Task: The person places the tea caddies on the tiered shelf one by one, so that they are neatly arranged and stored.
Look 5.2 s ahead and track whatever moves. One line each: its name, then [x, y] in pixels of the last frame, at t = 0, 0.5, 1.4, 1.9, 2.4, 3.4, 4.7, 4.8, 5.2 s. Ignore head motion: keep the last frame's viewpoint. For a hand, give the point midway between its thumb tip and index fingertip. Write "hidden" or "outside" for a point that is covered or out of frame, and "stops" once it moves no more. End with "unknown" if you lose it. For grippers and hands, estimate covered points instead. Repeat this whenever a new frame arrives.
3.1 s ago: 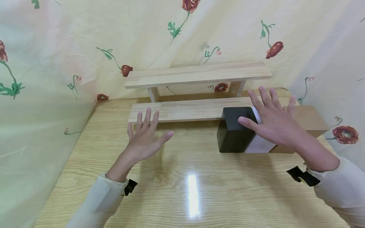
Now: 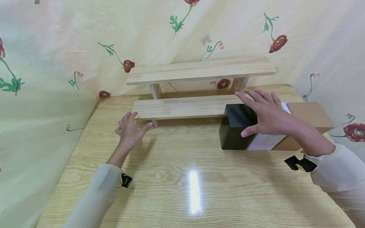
black tea caddy: [238, 127] [238, 127] [238, 127] [238, 127] [238, 126] [234, 129] [211, 125] [209, 124] [201, 122]
left hand: [150, 118] [141, 116] [139, 117] [141, 115] stops
right hand: [245, 114] [243, 115] [240, 122] [239, 122] [240, 120] [233, 122] [209, 115] [206, 114] [196, 111]

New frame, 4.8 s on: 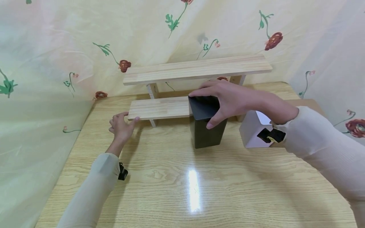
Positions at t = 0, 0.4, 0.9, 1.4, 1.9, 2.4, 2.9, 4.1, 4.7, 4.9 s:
black tea caddy: [207, 122] [199, 120] [189, 115] [180, 109] [171, 103] [165, 95] [161, 91] [157, 95] stops
right hand: [204, 112] [195, 109] [184, 103] [175, 97] [166, 90] [160, 83] [157, 79] [153, 83] stops

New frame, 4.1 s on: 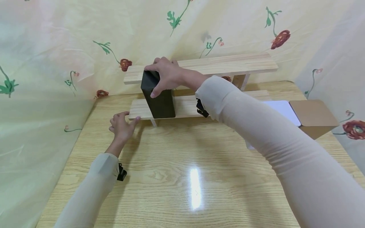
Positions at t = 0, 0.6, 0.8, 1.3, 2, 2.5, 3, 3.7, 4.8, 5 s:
white tea caddy: [273, 120] [273, 120] [273, 120] [273, 120] [273, 120] [273, 120] [273, 120] [273, 120] [270, 125] [267, 125]
right hand: [153, 82] [153, 81] [153, 81] [159, 79] [191, 90] [214, 97] [236, 105] [265, 119] [273, 119] [270, 119]

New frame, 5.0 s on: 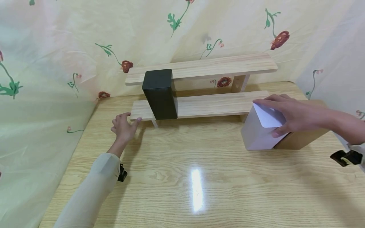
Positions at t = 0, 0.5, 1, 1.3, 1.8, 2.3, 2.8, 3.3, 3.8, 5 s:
white tea caddy: [266, 126] [262, 124] [256, 120] [251, 114] [238, 99] [224, 92] [213, 88] [204, 83] [201, 87] [198, 91]
right hand: [269, 119] [263, 118] [256, 113] [249, 105] [235, 86] [221, 76] [211, 70] [201, 68] [197, 72] [194, 78]

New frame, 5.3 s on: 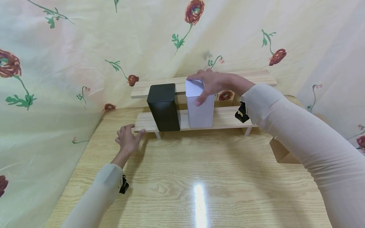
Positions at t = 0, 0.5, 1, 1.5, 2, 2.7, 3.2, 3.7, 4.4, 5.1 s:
gold-brown tea caddy: [285, 151] [285, 151] [285, 151] [285, 151] [285, 151] [285, 151] [285, 151] [285, 151] [307, 138] [312, 138]
right hand: [197, 91] [197, 91] [201, 85] [223, 83] [245, 90] [273, 102] [298, 117] [308, 127] [305, 128] [304, 125]

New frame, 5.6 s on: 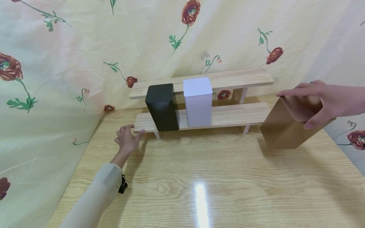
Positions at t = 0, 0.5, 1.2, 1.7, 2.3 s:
gold-brown tea caddy: [294, 121] [282, 104] [256, 96] [246, 99] [241, 100]
right hand: [297, 110] [287, 92] [257, 82] [244, 84] [237, 86]

